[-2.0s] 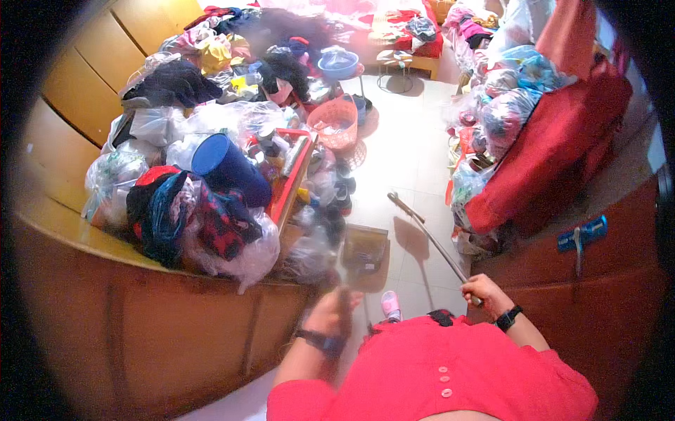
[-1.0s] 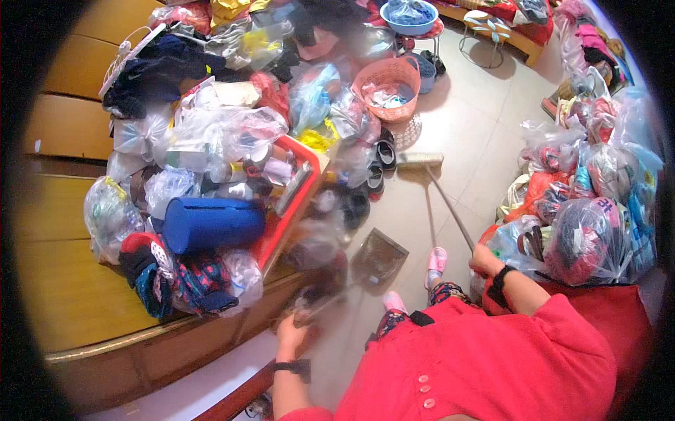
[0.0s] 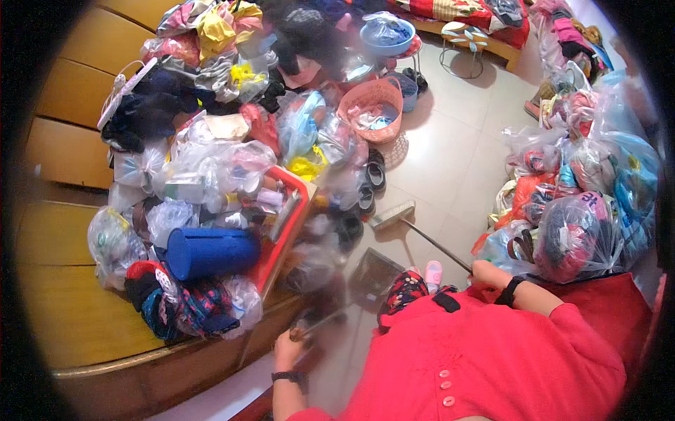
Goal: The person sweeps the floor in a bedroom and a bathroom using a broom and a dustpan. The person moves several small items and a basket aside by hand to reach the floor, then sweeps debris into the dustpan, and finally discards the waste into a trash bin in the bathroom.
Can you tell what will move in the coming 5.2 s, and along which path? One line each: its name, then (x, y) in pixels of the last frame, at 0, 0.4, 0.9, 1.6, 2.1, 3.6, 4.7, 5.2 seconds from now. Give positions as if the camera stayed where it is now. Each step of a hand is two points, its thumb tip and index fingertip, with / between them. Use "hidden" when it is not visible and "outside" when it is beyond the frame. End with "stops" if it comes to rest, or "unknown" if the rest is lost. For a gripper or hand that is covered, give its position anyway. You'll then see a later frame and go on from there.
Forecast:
long-handled broom: (420, 233) (424, 244) (425, 241) (442, 240) (456, 214) (504, 81) (497, 52) (444, 24)
long-handled dustpan: (373, 278) (369, 279) (366, 280) (358, 286) (362, 283) hidden hidden hidden
left hand: (302, 331)/(298, 331) (303, 334)/(300, 329) (304, 339)/(303, 332) (307, 356)/(302, 345) (310, 345)/(294, 329) (373, 201)/(367, 203) (377, 102)/(374, 104) (377, 90)/(374, 91)
right hand: (470, 276)/(477, 275) (492, 278)/(493, 275) (507, 266)/(508, 263) (513, 284)/(515, 279) (504, 271)/(508, 269) (504, 118)/(505, 120) (525, 87)/(530, 89) (474, 43)/(477, 48)

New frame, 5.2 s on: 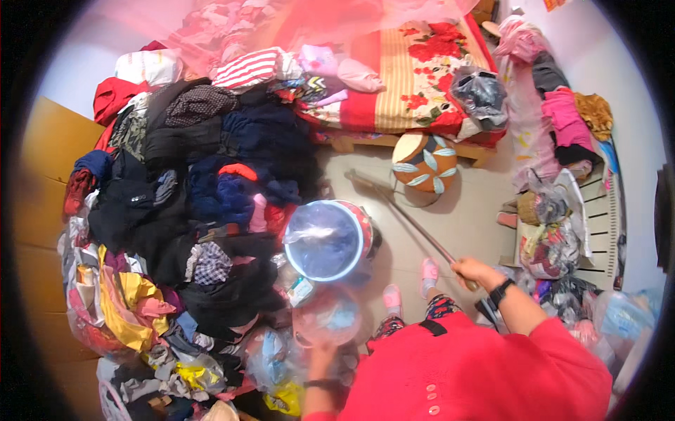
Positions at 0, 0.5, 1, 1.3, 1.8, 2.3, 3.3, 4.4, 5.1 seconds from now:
long-handled broom: (406, 216) (407, 230) (466, 289) (494, 264) (536, 166) (523, 201) (510, 246) (486, 273) (487, 287)
left hand: (334, 343)/(330, 337) (350, 352)/(349, 348) (334, 321)/(332, 316) (344, 311)/(343, 308) (391, 270)/(392, 271) (400, 239)/(396, 238) (376, 205)/(375, 207) (403, 174)/(405, 176) (408, 173)/(408, 173)
right hand: (452, 263)/(456, 271) (443, 266)/(449, 276) (510, 338)/(512, 345) (515, 337)/(510, 346) (537, 203)/(536, 209) (521, 253)/(519, 259) (493, 320)/(488, 322) (441, 334)/(433, 337) (425, 350)/(418, 352)

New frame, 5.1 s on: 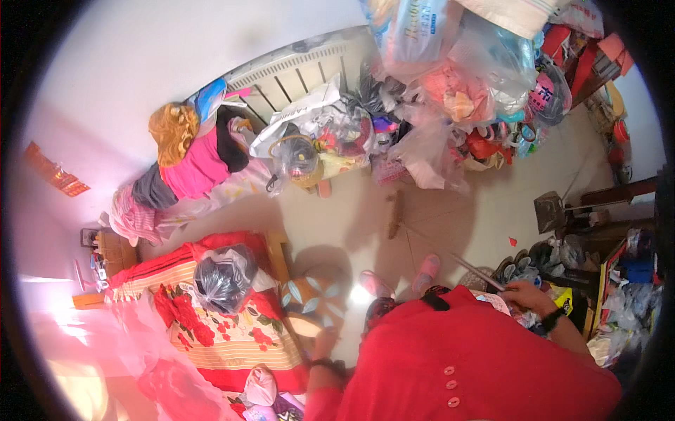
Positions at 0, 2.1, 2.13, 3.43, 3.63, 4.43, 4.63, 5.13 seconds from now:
long-handled broom: (427, 240) (440, 295) (433, 300) (398, 292) (384, 293) (360, 303) (378, 293) (398, 289)
left hand: (337, 330)/(335, 327) (422, 204)/(422, 206) (419, 201)/(418, 203) (472, 245)/(471, 245) (462, 193)/(460, 185) (405, 222)/(408, 225) (405, 195)/(407, 197) (447, 253)/(449, 257)
right hand: (506, 293)/(509, 297) (347, 323)/(350, 328) (340, 323)/(342, 328) (328, 289)/(331, 292) (309, 282)/(311, 285) (268, 288)/(273, 289) (279, 286)/(281, 287) (287, 284)/(285, 289)

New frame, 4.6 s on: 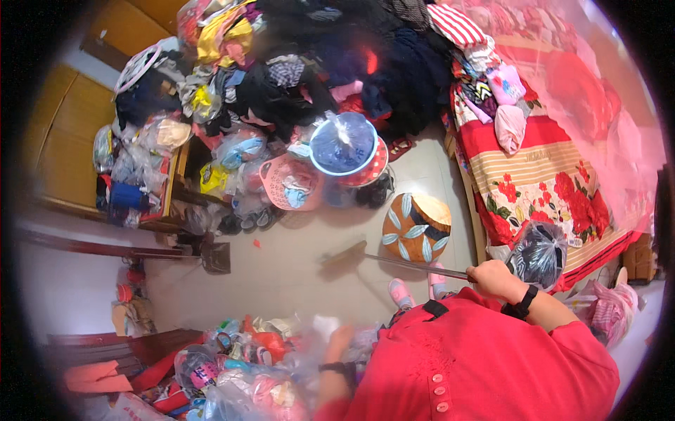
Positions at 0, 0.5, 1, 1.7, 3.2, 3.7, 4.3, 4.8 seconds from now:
long-handled broom: (385, 261) (365, 264) (371, 251) (466, 242) (431, 218) (360, 256) (350, 252) (308, 246)
round stool with leaf-patterned seat: (416, 227) (416, 227) (427, 270) (438, 229) stops
left hand: (350, 327)/(349, 323) (318, 274)/(317, 268) (325, 315)/(325, 311) (352, 318)/(352, 315) (354, 339)/(354, 339) (360, 346)/(360, 342) (341, 343)/(343, 344) (358, 364)/(360, 365)
right hand: (477, 279)/(475, 276) (465, 292)/(469, 285) (471, 289)/(476, 283) (510, 297)/(514, 295) (475, 251)/(477, 251) (423, 274)/(427, 271) (402, 272)/(405, 268) (385, 250)/(392, 250)

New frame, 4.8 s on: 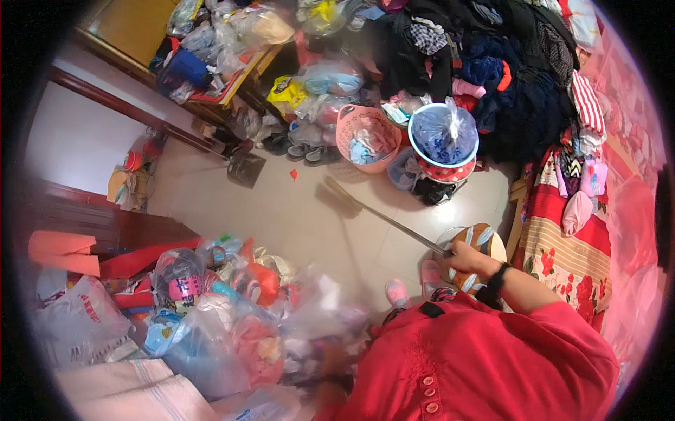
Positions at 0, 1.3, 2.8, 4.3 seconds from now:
long-handled broom: (374, 213) (395, 228) (358, 221) (408, 206)
small blue perforated basket: (405, 169) (405, 169) (406, 164) (321, 212)
left hand: (344, 342)/(345, 344) (345, 325)/(338, 323) (397, 192)/(399, 186) (333, 241)/(328, 244)
right hand: (445, 258)/(450, 261) (469, 277)/(469, 285) (437, 272)/(440, 275) (495, 269)/(496, 273)

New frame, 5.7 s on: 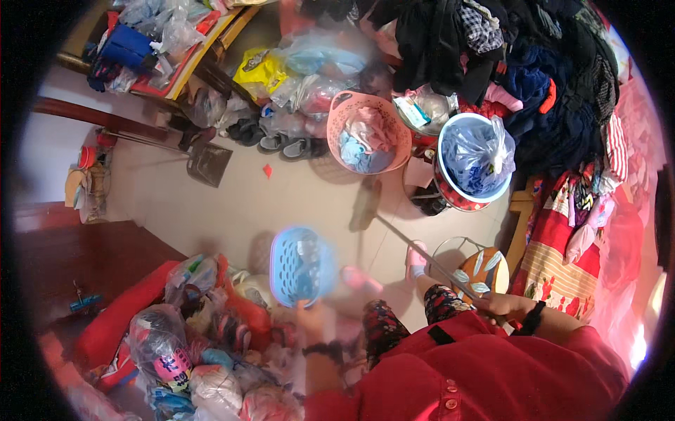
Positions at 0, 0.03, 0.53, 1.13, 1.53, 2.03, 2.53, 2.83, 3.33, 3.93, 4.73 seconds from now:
long-handled broom: (401, 237) (398, 237) (422, 259) (369, 239) (318, 239) (279, 290) (255, 212) (310, 243) (248, 185) (215, 231) (211, 157)
small blue perforated basket: (302, 266) (301, 267) (292, 271) (292, 286) (267, 295) (210, 301) (214, 297) (213, 291) (202, 282) (172, 257) (190, 207)
left hand: (318, 294)/(313, 297) (317, 294)/(312, 297) (313, 299)/(310, 303) (317, 314)/(313, 317) (290, 326)/(288, 326) (235, 324)/(235, 320) (249, 315)/(247, 319) (248, 307)/(245, 312) (233, 305)/(229, 306) (198, 281)/(196, 283) (200, 222)/(203, 227)
right hand: (477, 302)/(483, 313) (472, 302)/(479, 312) (505, 309)/(512, 320) (475, 286)/(486, 295) (408, 278)/(418, 286) (354, 287)/(357, 284) (341, 202)/(334, 196) (396, 199)/(396, 196) (317, 145)/(312, 142) (263, 200)/(265, 197) (249, 156)/(256, 150)

